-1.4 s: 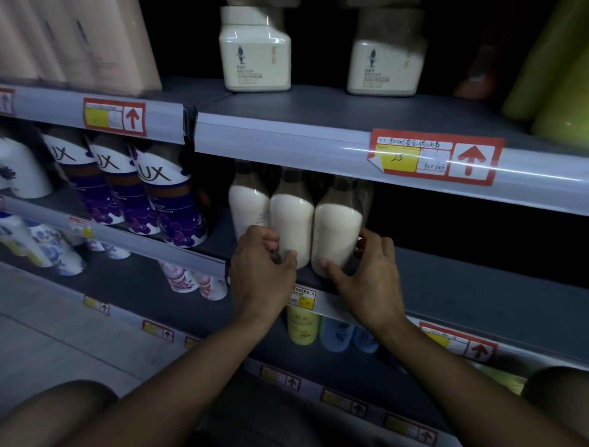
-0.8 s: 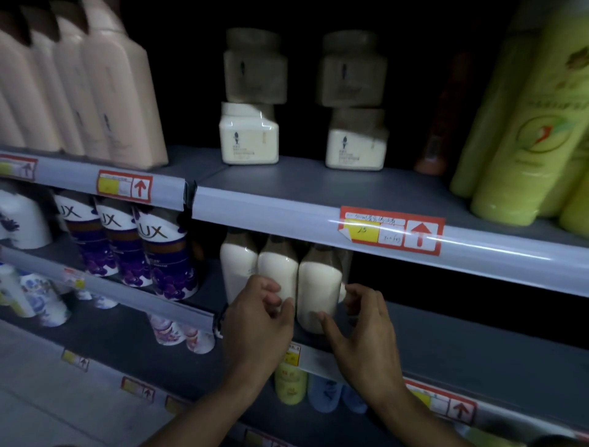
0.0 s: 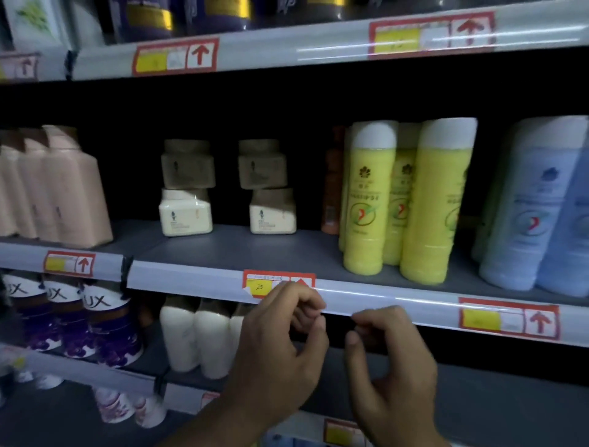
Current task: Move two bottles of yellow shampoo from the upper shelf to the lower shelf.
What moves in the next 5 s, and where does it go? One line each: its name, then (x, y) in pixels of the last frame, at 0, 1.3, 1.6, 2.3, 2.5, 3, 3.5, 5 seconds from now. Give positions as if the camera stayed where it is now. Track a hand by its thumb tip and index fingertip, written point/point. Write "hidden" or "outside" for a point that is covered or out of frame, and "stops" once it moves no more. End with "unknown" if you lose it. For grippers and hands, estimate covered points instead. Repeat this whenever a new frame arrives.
yellow shampoo bottle: (368, 198) (371, 180) (365, 190) (326, 431) outside (337, 356) (341, 337) (324, 323)
yellow shampoo bottle: (438, 201) (452, 179) (495, 199) (392, 425) (390, 426) (384, 363) (371, 340) (349, 324)
left hand: (320, 314)/(322, 307) (387, 231)/(351, 191) (399, 262)/(352, 208) outside/(331, 423) outside/(335, 425) (346, 368)/(334, 346) (351, 356)/(337, 348) (334, 339)/(319, 349)
right hand: (356, 331)/(353, 321) (408, 242)/(471, 197) (419, 273)/(493, 220) outside/(392, 403) outside/(387, 410) (372, 363)/(387, 353) (357, 348)/(381, 348) (341, 343)/(356, 347)

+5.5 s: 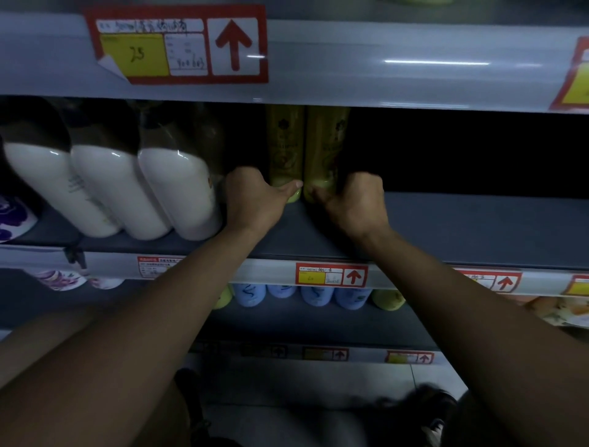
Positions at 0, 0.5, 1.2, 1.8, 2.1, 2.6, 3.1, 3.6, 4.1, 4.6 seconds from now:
yellow shampoo bottle: (285, 149) (304, 157) stops
yellow shampoo bottle: (324, 149) (333, 165) stops
yellow shampoo bottle: outside outside outside outside outside hidden hidden (276, 246) (273, 189) (265, 175)
yellow shampoo bottle: outside outside outside outside outside hidden outside (386, 245) (394, 192) (388, 171)
left hand: (301, 181)/(273, 197) (282, 197)/(266, 179) outside outside outside unknown
right hand: (314, 183)/(332, 179) (333, 195)/(345, 183) outside outside outside unknown

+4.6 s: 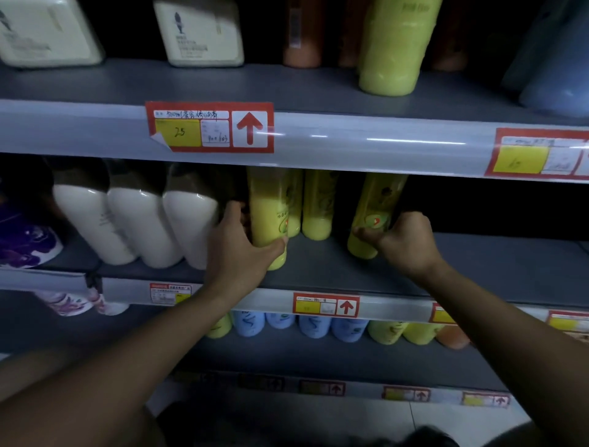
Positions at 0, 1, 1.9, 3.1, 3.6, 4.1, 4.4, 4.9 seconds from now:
yellow shampoo bottle: (375, 212) (353, 201) (379, 203) stops
yellow shampoo bottle: (398, 44) (398, 44) (398, 44) outside outside outside outside outside
left hand: (287, 237)/(258, 216) (291, 230)/(261, 218) (275, 243)/(247, 206) (352, 18)/outside (429, 2)/(380, 1) outside outside unknown
right hand: (356, 227)/(368, 224) (341, 215)/(350, 198) (367, 216)/(386, 230) (397, 26)/(452, 14) (445, 27)/(490, 6) (438, 11)/outside outside unknown

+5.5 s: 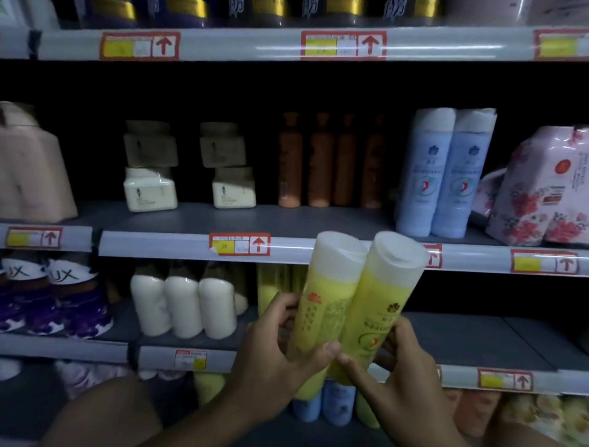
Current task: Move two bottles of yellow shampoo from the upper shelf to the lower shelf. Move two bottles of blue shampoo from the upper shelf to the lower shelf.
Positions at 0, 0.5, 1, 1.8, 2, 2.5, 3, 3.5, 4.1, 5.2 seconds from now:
yellow shampoo bottle: (377, 304) (352, 332) (331, 299) (318, 293) (318, 292) (313, 289) (310, 288) (372, 301) stops
yellow shampoo bottle: (324, 312) (317, 336) (309, 299) (303, 298) (301, 297) (296, 292) stops
left hand: (336, 342)/(316, 303) (327, 356)/(314, 331) (319, 310)/(302, 293) (307, 322)/(286, 305) (304, 319)/(287, 303) (301, 315)/(290, 314) (298, 314)/(293, 315) (295, 324)/(297, 319) (333, 320)/(338, 316) (397, 287)/(409, 285)
right hand: (340, 362)/(363, 317) (332, 377)/(350, 345) (312, 331)/(343, 308) (318, 329)/(336, 308) (314, 326)/(336, 306) (309, 320)/(334, 303) (306, 317)/(332, 304) (323, 330)/(336, 307) (346, 320)/(354, 325) (445, 305)/(446, 311)

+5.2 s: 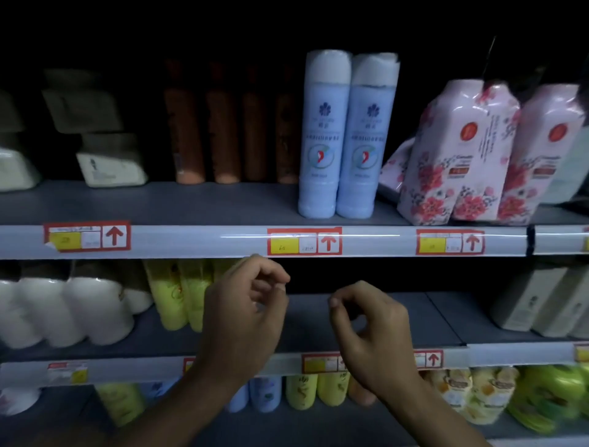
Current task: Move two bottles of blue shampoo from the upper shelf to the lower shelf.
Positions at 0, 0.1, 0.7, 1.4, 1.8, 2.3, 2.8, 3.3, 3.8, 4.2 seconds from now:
blue shampoo bottle: (323, 135) (323, 135) (323, 135) (316, 142) (308, 283) (292, 359) (310, 304) (305, 279) (302, 277) (292, 273)
blue shampoo bottle: (367, 136) (367, 136) (367, 133) (394, 160) (413, 292) (339, 360) (341, 303) (331, 280) (328, 278) (317, 274)
left hand: (278, 283)/(287, 282) (284, 260)/(290, 253) (338, 174)/(307, 149) (334, 200)/(309, 148) (308, 291)/(296, 227) (308, 392)/(292, 338) (324, 323)/(304, 301) (318, 289)/(293, 300) (310, 301)/(289, 285) (299, 291)/(281, 293)
right hand: (338, 299)/(336, 307) (346, 290)/(344, 288) (339, 173)/(370, 143) (352, 204)/(387, 167) (338, 306)/(361, 247) (321, 399)/(329, 332) (328, 327)/(337, 302) (319, 293)/(336, 292) (322, 305)/(335, 290) (313, 295)/(326, 293)

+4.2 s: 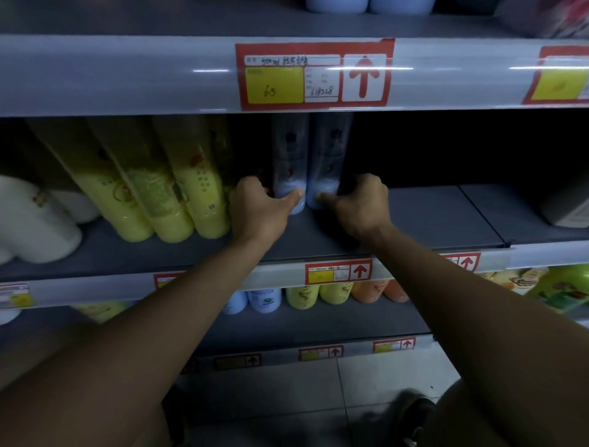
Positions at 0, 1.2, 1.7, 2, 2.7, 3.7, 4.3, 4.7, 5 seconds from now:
blue shampoo bottle: (290, 162) (292, 180) (292, 180) (292, 180) (292, 180) (292, 180) (292, 180) hidden hidden
blue shampoo bottle: (328, 160) (333, 172) (333, 172) (333, 172) (333, 172) (333, 172) (333, 172) hidden hidden
blue shampoo bottle: (337, 6) (337, 6) (337, 6) (337, 6) outside outside outside (314, 131) (305, 230)
blue shampoo bottle: (402, 6) (402, 6) (402, 6) (402, 6) outside outside outside (425, 136) (379, 235)
left hand: (301, 187)/(276, 192) (290, 203)/(273, 178) (311, 172)/(321, 142) outside outside unknown
right hand: (318, 193)/(336, 190) (338, 208)/(351, 184) (439, 149)/(440, 117) outside outside unknown

